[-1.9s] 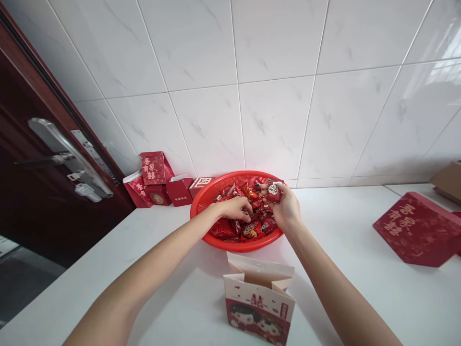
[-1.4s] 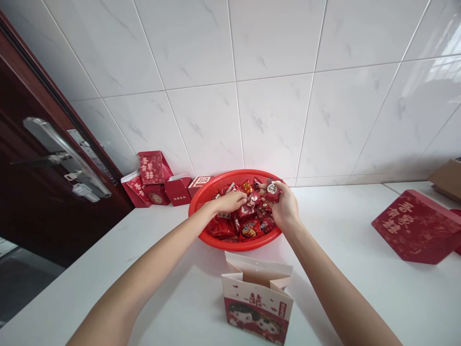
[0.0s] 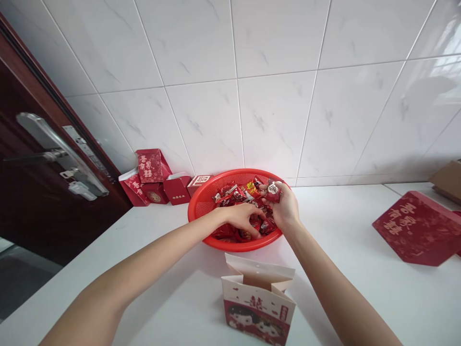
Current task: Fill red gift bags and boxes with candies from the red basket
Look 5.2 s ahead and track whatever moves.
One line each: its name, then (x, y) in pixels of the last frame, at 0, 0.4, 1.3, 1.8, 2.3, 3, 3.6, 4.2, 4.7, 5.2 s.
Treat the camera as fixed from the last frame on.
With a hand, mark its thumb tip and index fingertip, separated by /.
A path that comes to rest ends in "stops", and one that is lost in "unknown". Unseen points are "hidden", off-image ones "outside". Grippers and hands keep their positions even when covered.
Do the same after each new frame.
bunch of red wrapped candies: (273, 191) (273, 192) (273, 190) (273, 190) (273, 190) (270, 189) (272, 186) (262, 191) (263, 189) (273, 184)
left hand: (258, 238)/(267, 223) (258, 238)/(251, 233) (251, 241)/(250, 240) (247, 242)/(250, 242) (251, 222)/(251, 223) (246, 191)/(247, 190) (257, 187)/(257, 198) (253, 194)/(254, 182) (254, 190)/(255, 175) (256, 191)/(260, 191)
right hand: (274, 184)/(272, 184) (274, 184)/(271, 185) (273, 182)/(271, 184) (272, 182)/(270, 184) (272, 181)/(271, 183) (260, 187)/(267, 185) (263, 186)/(270, 185) (261, 179)/(262, 182) (251, 188)/(256, 188) (265, 181)/(269, 180)

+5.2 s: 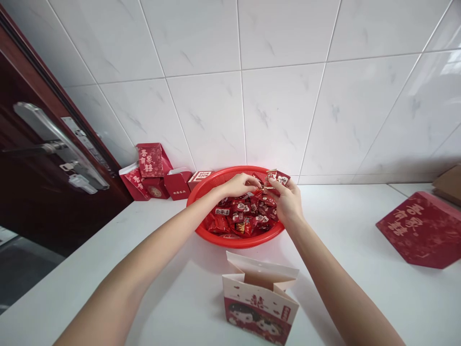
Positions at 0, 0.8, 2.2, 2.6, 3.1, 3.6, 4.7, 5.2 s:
left hand: (258, 188)/(262, 188) (243, 199)/(250, 197) (265, 174)/(263, 173) (264, 173)/(263, 175) (238, 167)/(237, 172) (234, 185)/(237, 183) (233, 179)/(236, 178) (243, 205)/(245, 205)

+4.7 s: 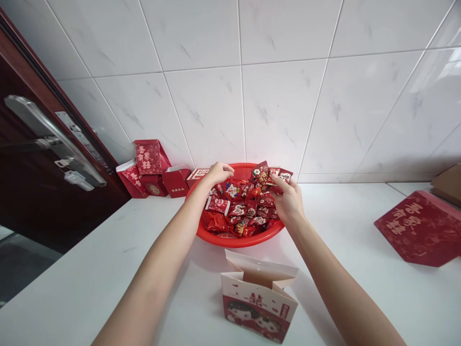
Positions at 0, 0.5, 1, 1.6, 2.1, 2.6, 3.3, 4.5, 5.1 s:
bunch of red wrapped candies: (272, 176) (271, 175) (270, 175) (271, 177) (269, 177) (269, 177) (269, 177) (263, 174) (257, 178)
left hand: (232, 176)/(235, 175) (242, 203)/(244, 203) (240, 216)/(256, 200) (237, 215)/(240, 211) (240, 213)/(247, 208) (243, 216)/(247, 210) (243, 206)/(246, 207) (240, 174)/(234, 167) (246, 180)/(238, 173)
right hand: (270, 174)/(274, 175) (271, 175)/(275, 175) (271, 176)/(275, 177) (270, 177)/(275, 178) (270, 178)/(275, 179) (270, 177)/(275, 178) (269, 177)/(274, 179) (260, 173)/(262, 171) (255, 179)/(256, 175)

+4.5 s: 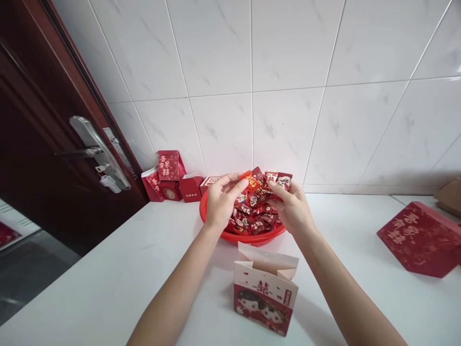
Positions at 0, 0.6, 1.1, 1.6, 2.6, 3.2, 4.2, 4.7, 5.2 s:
cartoon couple gift bag: (264, 292) (264, 292) (266, 292) (266, 296) (263, 288) (270, 293) (267, 320) (265, 319) (263, 310)
bunch of red wrapped candies: (269, 181) (264, 184) (277, 188) (258, 246) (257, 253) (275, 261) (255, 309) (258, 297) (257, 291)
left hand: (250, 180)/(245, 175) (255, 185)/(248, 179) (252, 264)/(260, 270) (263, 268)/(259, 260) (246, 273)/(267, 257) (235, 284)/(271, 252) (262, 325)/(279, 283) (264, 321)/(269, 292) (256, 312)/(266, 286)
right hand: (267, 180)/(269, 179) (263, 184)/(264, 182) (282, 193)/(285, 182) (261, 256)/(280, 253) (259, 254)/(264, 249) (275, 255)/(286, 260) (281, 310)/(269, 330) (292, 296)/(283, 313) (276, 282)/(273, 289)

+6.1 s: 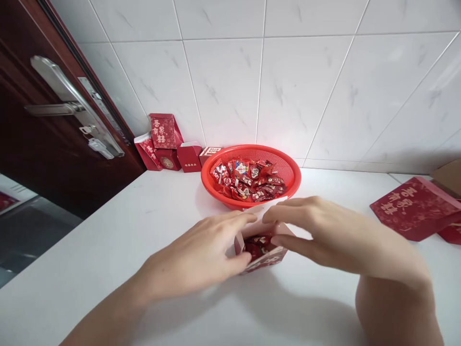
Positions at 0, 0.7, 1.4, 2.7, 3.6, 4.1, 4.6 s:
cartoon couple gift bag: (262, 246) (255, 230) (253, 230) (253, 233) (400, 207) (427, 213) (427, 213)
left hand: (252, 246)/(264, 217) (241, 226)/(254, 196) (236, 206)/(234, 211) (243, 207)/(237, 210) (249, 222)/(250, 218) (247, 224)/(250, 218) (237, 219)/(246, 216)
right hand: (277, 231)/(266, 241) (273, 209)/(273, 212) (276, 209)/(277, 209) (270, 206)/(279, 214) (411, 194)/(420, 185) (347, 205)/(348, 200) (357, 206)/(356, 204)

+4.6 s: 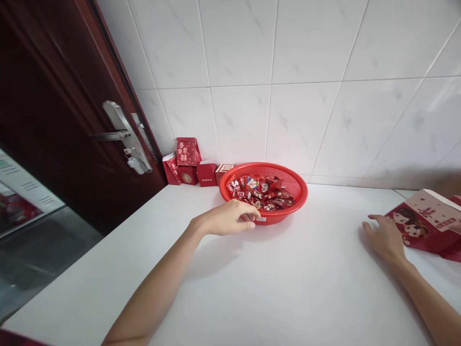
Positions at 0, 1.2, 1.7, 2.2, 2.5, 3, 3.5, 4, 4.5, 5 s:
red floral gift bag with calligraphy: (187, 151) (192, 150) (197, 161) (205, 180) (249, 231) (274, 251) (264, 252) (250, 239) (253, 245) (253, 245)
left hand: (254, 225)/(260, 223) (198, 144)/(189, 140) unknown

